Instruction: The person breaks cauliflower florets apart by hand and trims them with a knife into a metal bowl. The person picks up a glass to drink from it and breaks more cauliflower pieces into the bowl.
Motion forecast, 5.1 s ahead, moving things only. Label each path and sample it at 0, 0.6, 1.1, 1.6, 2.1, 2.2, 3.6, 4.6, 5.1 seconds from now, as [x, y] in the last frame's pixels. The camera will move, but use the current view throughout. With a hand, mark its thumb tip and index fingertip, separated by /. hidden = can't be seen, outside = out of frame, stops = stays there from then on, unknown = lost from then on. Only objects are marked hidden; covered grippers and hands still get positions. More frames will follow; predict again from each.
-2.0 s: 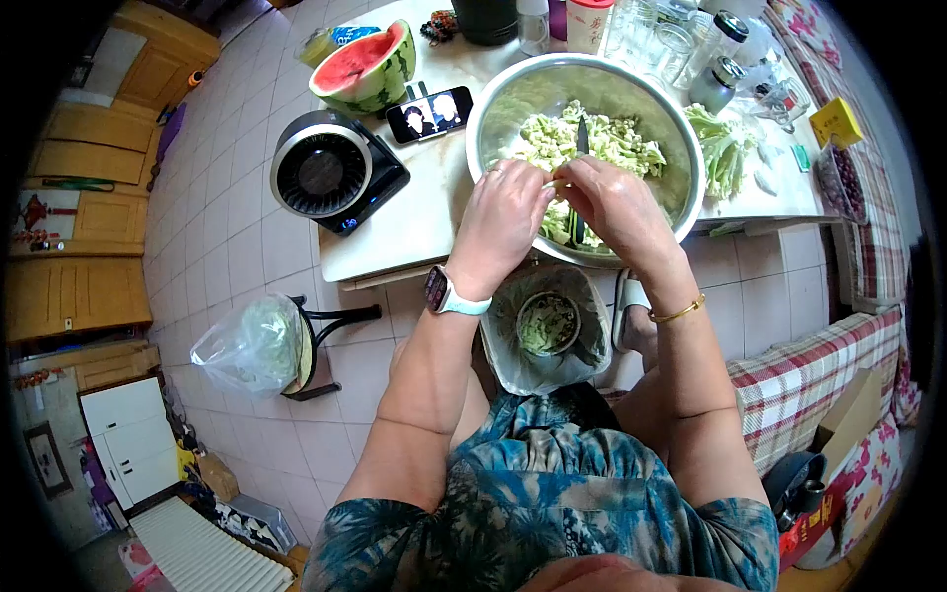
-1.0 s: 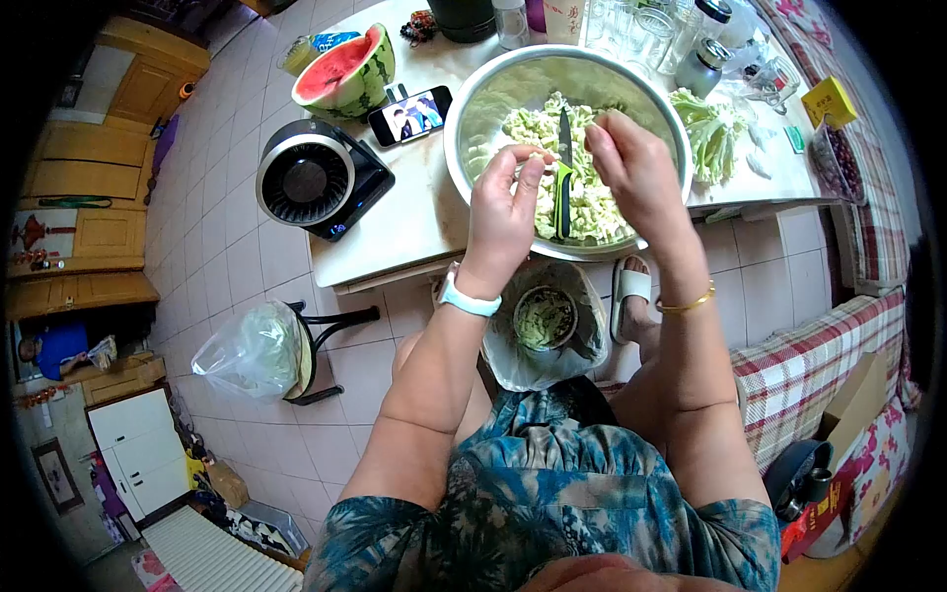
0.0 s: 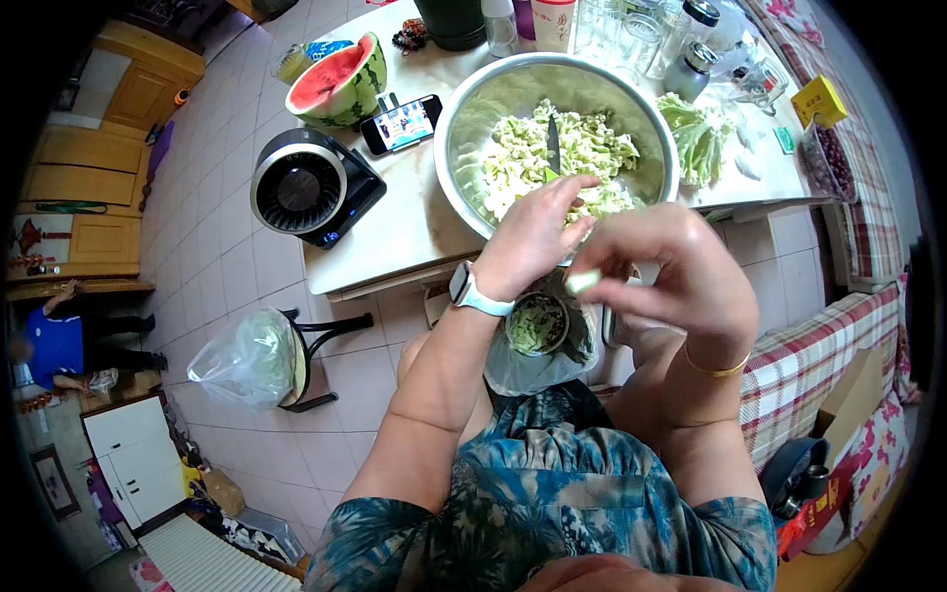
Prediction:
left hand: [593, 221]/[595, 188] [466, 160]/[469, 154] [479, 185]/[478, 177] [498, 191]/[492, 175] [516, 193]/[510, 170] [509, 180]/[499, 149] [498, 204]/[492, 184] [513, 196]/[503, 176] [505, 203]/[488, 199]
right hand: [588, 293]/[591, 270] [539, 208]/[540, 201] [523, 212]/[529, 210] [532, 190]/[526, 163] [530, 182]/[531, 171] [530, 185]/[529, 174] [514, 192]/[513, 185] [532, 191]/[536, 183] [521, 196]/[527, 188]

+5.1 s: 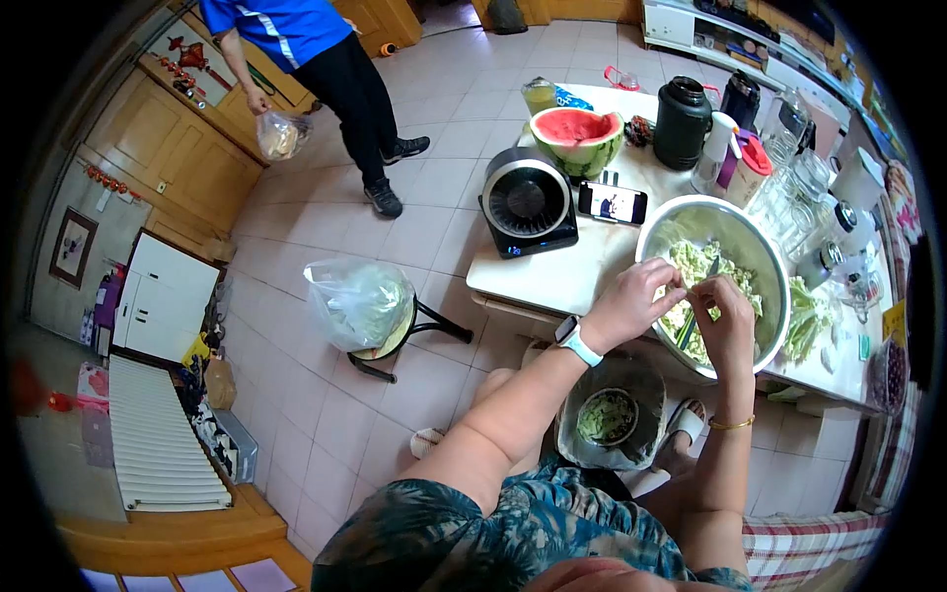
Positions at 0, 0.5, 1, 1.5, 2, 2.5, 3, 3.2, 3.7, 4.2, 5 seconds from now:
small cauliflower floret: [685, 292] [697, 287] [703, 287] [714, 288] [701, 298] [699, 306] [710, 300] [714, 296] [711, 279] [705, 283] hidden
left hand: [686, 298]/[675, 289] [693, 291]/[687, 285] [706, 284]/[698, 282] [712, 294]/[707, 284] [697, 309]/[695, 300] [697, 309]/[694, 303] [706, 303]/[704, 297] [712, 308]/[712, 300] [714, 288]/[707, 281] [708, 290]/[702, 284] [673, 260]/[671, 245]
right hand: [695, 299]/[703, 295] [700, 296]/[708, 299] [707, 289]/[713, 298] [715, 296]/[712, 300] [702, 309]/[706, 313] [699, 313]/[705, 321] [722, 296]/[727, 305] [759, 289]/[759, 298] [783, 292]/[783, 289] [724, 388]/[722, 370] [718, 308]/[717, 297]

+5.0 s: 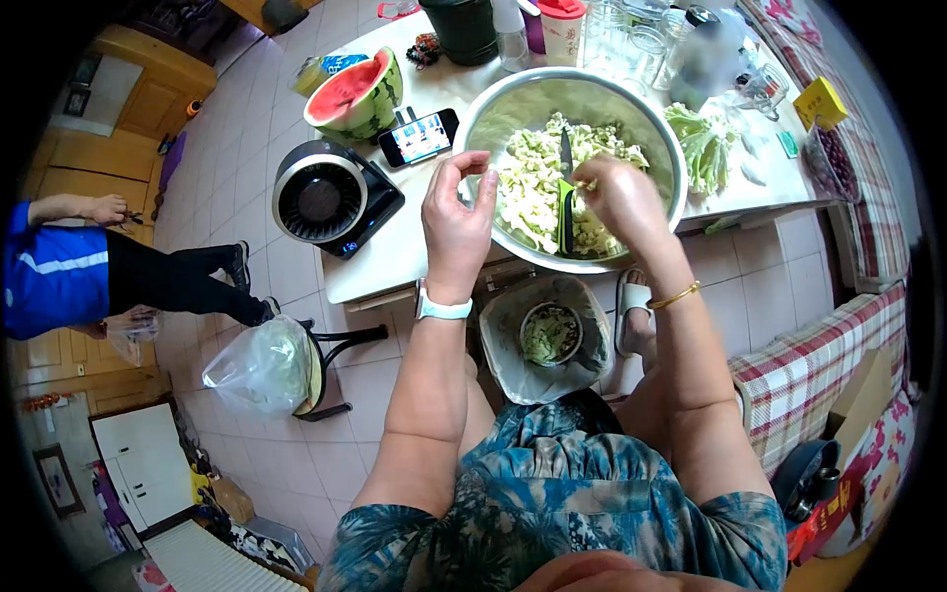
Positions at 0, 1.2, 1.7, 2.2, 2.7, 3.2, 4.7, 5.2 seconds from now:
small cauliflower floret: hidden [545, 179] [554, 200] [553, 186] [534, 169] [546, 176] hidden hidden
left hand: [494, 174]/[483, 159] [538, 191]/[533, 181] [555, 207]/[551, 197] [553, 193]/[543, 188] [523, 160]/[542, 157] [561, 185]/[548, 158] [507, 185]/[502, 168] [536, 193]/[534, 188]
right hand: [587, 192]/[580, 180] [560, 187]/[546, 157] [569, 208]/[577, 201] [564, 197]/[576, 197] [589, 204]/[590, 207] [573, 200]/[571, 180] [543, 211]/[541, 204] [561, 191]/[557, 179]

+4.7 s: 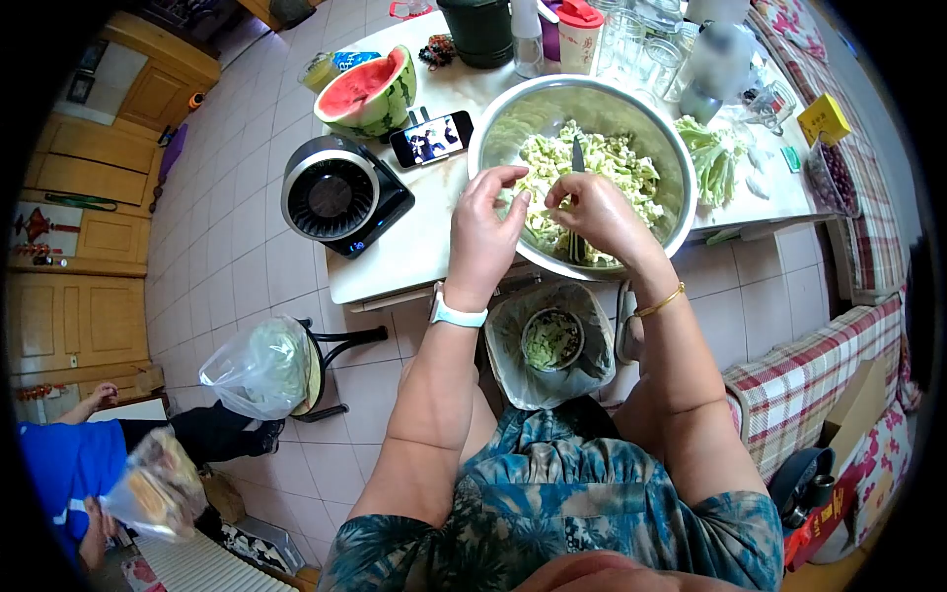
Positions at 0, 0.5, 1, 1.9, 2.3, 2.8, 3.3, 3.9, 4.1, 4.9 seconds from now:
left hand: [526, 190]/[521, 173] [554, 200]/[552, 195] [568, 189]/[561, 191] [572, 205]/[559, 165] [574, 216]/[563, 170] [525, 187]/[519, 167] [532, 202]/[527, 186] [547, 193]/[546, 181] [565, 203]/[562, 186] [561, 194]/[555, 195]
right hand: [558, 218]/[556, 210] [578, 199]/[575, 186] [574, 193]/[587, 197] [583, 211]/[588, 198] [582, 216]/[589, 203] [587, 212]/[588, 210] [553, 232]/[556, 235] [571, 200]/[569, 189] [576, 198]/[577, 188] [568, 200]/[581, 204]

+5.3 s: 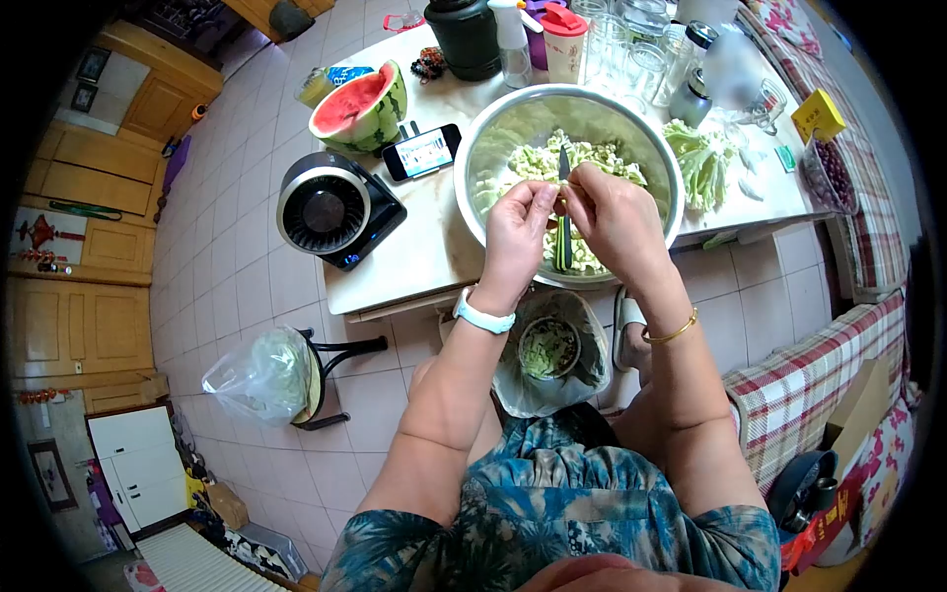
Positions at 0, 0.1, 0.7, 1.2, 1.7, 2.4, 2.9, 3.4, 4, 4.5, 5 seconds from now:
small cauliflower floret: hidden hidden hidden hidden hidden [535, 187] [546, 200] [558, 207] [546, 195] hidden hidden
pale cauliflower stem piece: hidden hidden hidden hidden hidden hidden hidden hidden [588, 190] [543, 388] [539, 404]
left hand: [551, 185]/[563, 193] [553, 188]/[565, 195] [530, 186]/[528, 178] [529, 192]/[526, 180] [507, 194]/[506, 187] [534, 205]/[528, 191] [546, 209]/[543, 202] [556, 214]/[551, 215] [539, 182]/[566, 185] [584, 234]/[586, 216] [515, 184]/[515, 166]
right hand: [563, 190]/[581, 196] [566, 192]/[581, 197] [554, 323]/[549, 306] [605, 200]/[606, 185] [530, 249]/[526, 243] [541, 202]/[535, 176] [560, 206]/[562, 203] [568, 215]/[576, 212] [590, 198]/[597, 205] [558, 398]/[554, 383] [552, 414]/[548, 396]

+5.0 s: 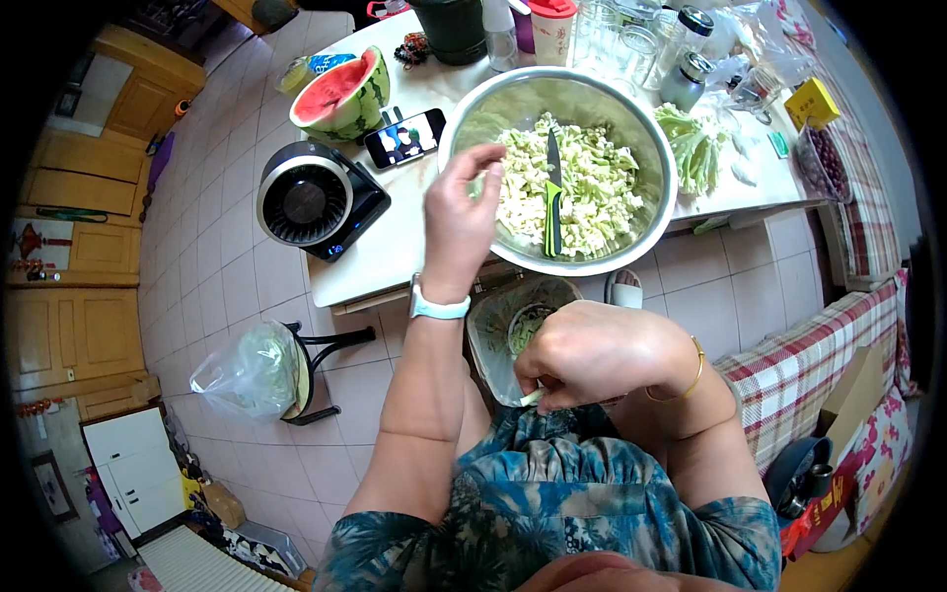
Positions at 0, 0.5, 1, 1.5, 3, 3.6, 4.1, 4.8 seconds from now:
knife with green and black handle: [553, 189] [553, 189] [553, 189] [553, 189] [542, 177] [583, 157] [574, 156] [574, 156]
left hand: [502, 167]/[502, 148] [475, 193]/[474, 182] [473, 205]/[472, 190] [457, 191]/[456, 177] [474, 188]/[468, 174] [476, 187]/[468, 174] [478, 188]/[471, 175] [509, 195]/[505, 177]
right hand: [545, 406]/[540, 388] [526, 228]/[517, 221] [514, 182]/[502, 180] [501, 165]/[500, 164] [569, 193]/[563, 173] [618, 177]/[609, 172] [519, 221]/[519, 204] [529, 183]/[525, 169]

